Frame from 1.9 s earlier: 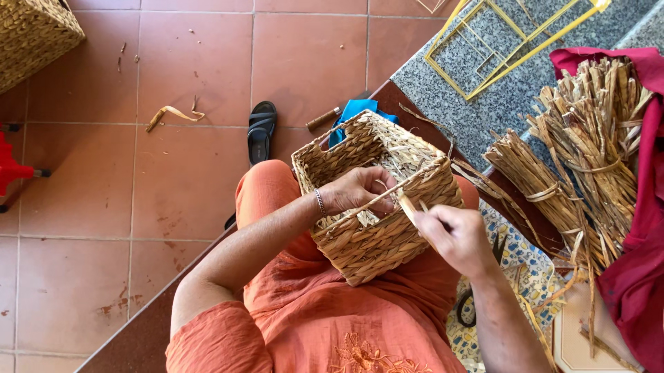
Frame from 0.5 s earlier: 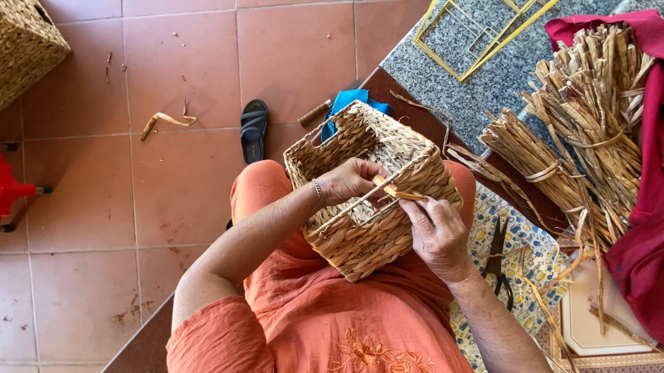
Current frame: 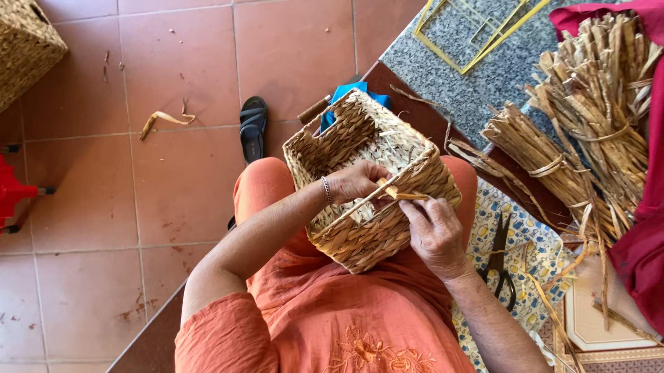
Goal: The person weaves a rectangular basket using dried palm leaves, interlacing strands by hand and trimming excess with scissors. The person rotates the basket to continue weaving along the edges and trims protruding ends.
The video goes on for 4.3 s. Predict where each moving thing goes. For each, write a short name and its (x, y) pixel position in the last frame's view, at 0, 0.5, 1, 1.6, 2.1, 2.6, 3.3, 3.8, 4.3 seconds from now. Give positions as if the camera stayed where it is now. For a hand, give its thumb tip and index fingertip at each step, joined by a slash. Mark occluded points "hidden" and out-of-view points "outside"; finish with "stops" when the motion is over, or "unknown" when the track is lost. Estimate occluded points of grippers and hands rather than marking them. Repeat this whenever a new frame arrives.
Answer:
dried palm leaf strand: (395, 193) (395, 196) (398, 195) (407, 218) (403, 237) (402, 242) (395, 195) (367, 144) (367, 168)
left hand: (394, 194)/(399, 192) (395, 199)/(402, 193) (394, 194)/(399, 190) (382, 195)/(386, 176) (394, 218)/(391, 197) (390, 209)/(386, 205) (395, 215)/(393, 200) (384, 172)/(378, 172) (382, 200)/(395, 165)
right hand: (413, 211)/(402, 200) (416, 213)/(406, 202) (402, 209)/(418, 204) (421, 240)/(426, 242) (417, 273)/(421, 276) (414, 290)/(414, 278) (422, 237)/(427, 229) (395, 220)/(396, 196) (386, 214)/(393, 190)

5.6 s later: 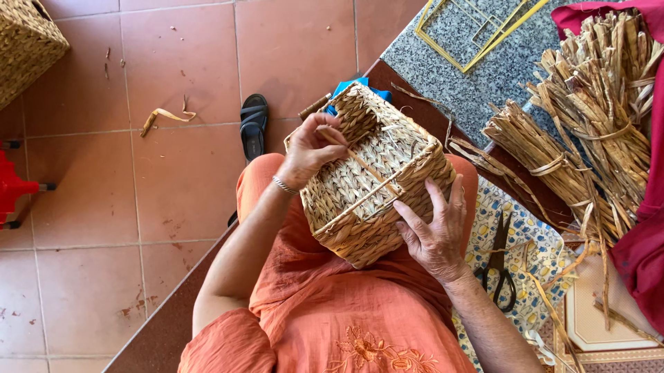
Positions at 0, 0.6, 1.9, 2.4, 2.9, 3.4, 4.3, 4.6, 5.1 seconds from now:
rectangular woven basket: (371, 175) (369, 174) (370, 175) (370, 172) (371, 176) (372, 176) (380, 189) (382, 181) (386, 167)
dried palm leaf strand: (361, 163) (370, 172) (378, 182) (384, 176) (384, 180) (402, 217) (410, 226) (412, 201) (409, 189)
left hand: (343, 149)/(340, 130) (358, 171)/(358, 168) (386, 196)/(393, 191) (391, 196)/(396, 191) (389, 195)/(394, 186) (388, 196)/(393, 192) (401, 194)/(404, 191) (407, 199)/(406, 192) (405, 198)/(406, 192)
right hand: (393, 224)/(396, 203) (387, 223)/(395, 202) (389, 221)/(397, 200) (391, 219)/(399, 202) (390, 216)/(409, 200) (419, 230)/(420, 235) (413, 228)/(412, 230) (409, 214)/(415, 223) (403, 202)/(411, 206)

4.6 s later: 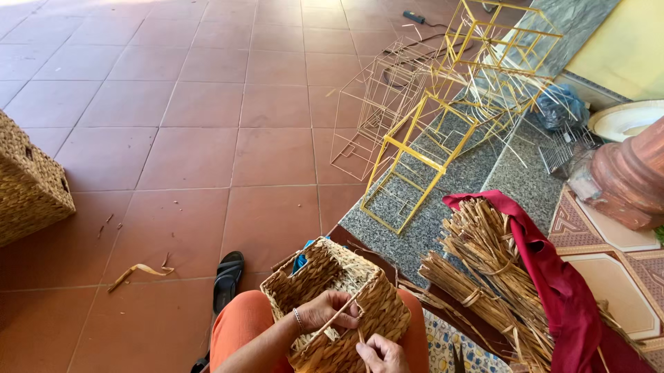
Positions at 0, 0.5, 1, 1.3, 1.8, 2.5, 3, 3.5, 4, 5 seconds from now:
rectangular woven basket: (334, 306) (337, 295) (332, 299) (333, 294) (332, 301) (338, 284) (334, 281) (333, 281) (332, 282) (332, 287)
dried palm leaf strand: (360, 332) (356, 314) (338, 293) (328, 281) (335, 300) (331, 297) (341, 292) (346, 297) (344, 295) (353, 316)
left hand: (355, 322)/(354, 316) (354, 324)/(354, 320) (344, 318)/(352, 323) (336, 292)/(343, 300) (316, 285)/(314, 279) (321, 298)/(322, 292) (342, 299)/(342, 294) (349, 307)/(351, 303) (346, 305)/(351, 302) (338, 299)/(344, 295)
right hand: (359, 345)/(365, 356) (352, 326)/(359, 331) (372, 316)/(389, 291) (364, 313)/(401, 276) (358, 319)/(395, 275) (357, 331)/(358, 312) (358, 330)/(352, 305) (357, 331)/(353, 308) (354, 332)/(356, 306) (367, 327)/(368, 333)

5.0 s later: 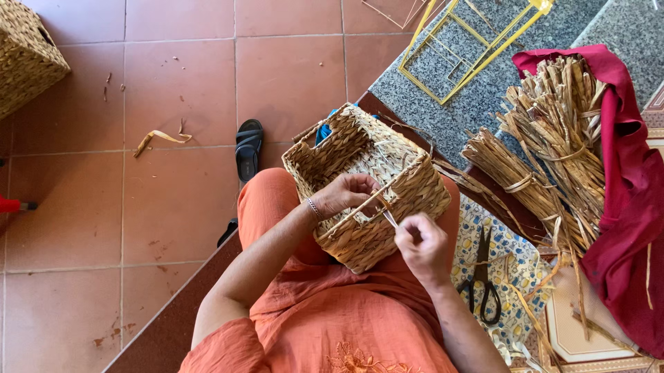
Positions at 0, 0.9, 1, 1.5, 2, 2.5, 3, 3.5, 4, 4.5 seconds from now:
dried palm leaf strand: (389, 217) (390, 241) (388, 231) (382, 202) (374, 202) (364, 191) (366, 196) (372, 200) (375, 200) (376, 206)
left hand: (373, 200)/(379, 195) (373, 226)/(386, 206) (373, 226)/(387, 204) (380, 210)/(385, 193) (364, 198)/(379, 189) (359, 176)/(357, 166) (352, 193)/(351, 186) (372, 208)/(376, 201) (377, 212)/(382, 205) (375, 213)/(380, 204)
right hand: (404, 227)/(405, 233) (389, 238)/(389, 243) (387, 240)/(389, 244) (395, 220)/(390, 216) (387, 219)/(380, 206) (388, 227)/(384, 214) (389, 228)/(380, 215) (389, 231)/(380, 216) (396, 234)/(386, 217) (379, 219)/(387, 219)

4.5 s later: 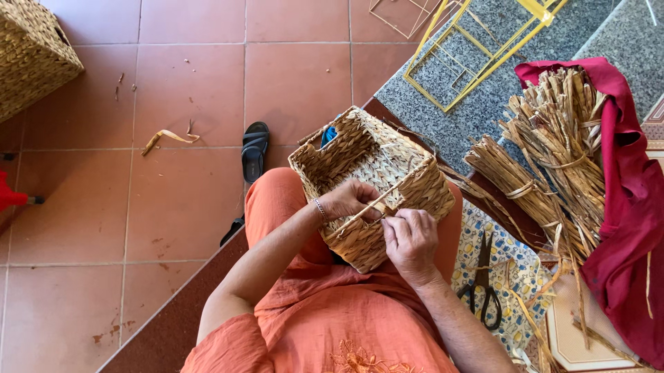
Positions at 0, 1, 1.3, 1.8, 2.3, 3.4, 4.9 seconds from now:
dried palm leaf strand: (380, 209) (379, 238) (374, 211) (369, 204) (370, 208) (373, 209) (382, 242)
left hand: (379, 216)/(383, 208) (372, 250)/(382, 239) (370, 209)/(370, 203) (375, 207)/(384, 196) (360, 199)/(366, 194) (371, 211)/(376, 204) (371, 218)/(381, 215)
right hand: (383, 221)/(390, 221) (393, 224)/(390, 208) (389, 230)/(381, 214) (369, 230)/(380, 204) (384, 236)/(382, 219) (385, 240)/(381, 221) (388, 260)/(393, 262)

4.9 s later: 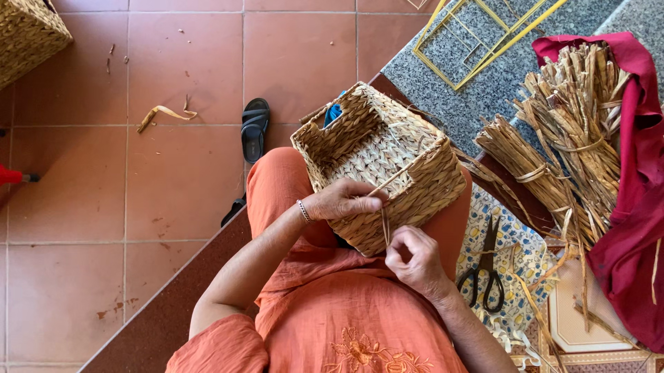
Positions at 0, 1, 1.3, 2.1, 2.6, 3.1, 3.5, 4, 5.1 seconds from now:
dried palm leaf strand: (386, 228) (380, 194) (369, 195) stops
left hand: (376, 203)/(385, 200) (373, 195)/(380, 192) (364, 201)/(377, 195) (370, 192)/(375, 189) (368, 197)/(374, 193) (372, 203)/(374, 201) stops
right hand: (392, 246)/(397, 248) (394, 212)/(387, 197) (398, 222)/(384, 210) (391, 221)/(383, 209) stops

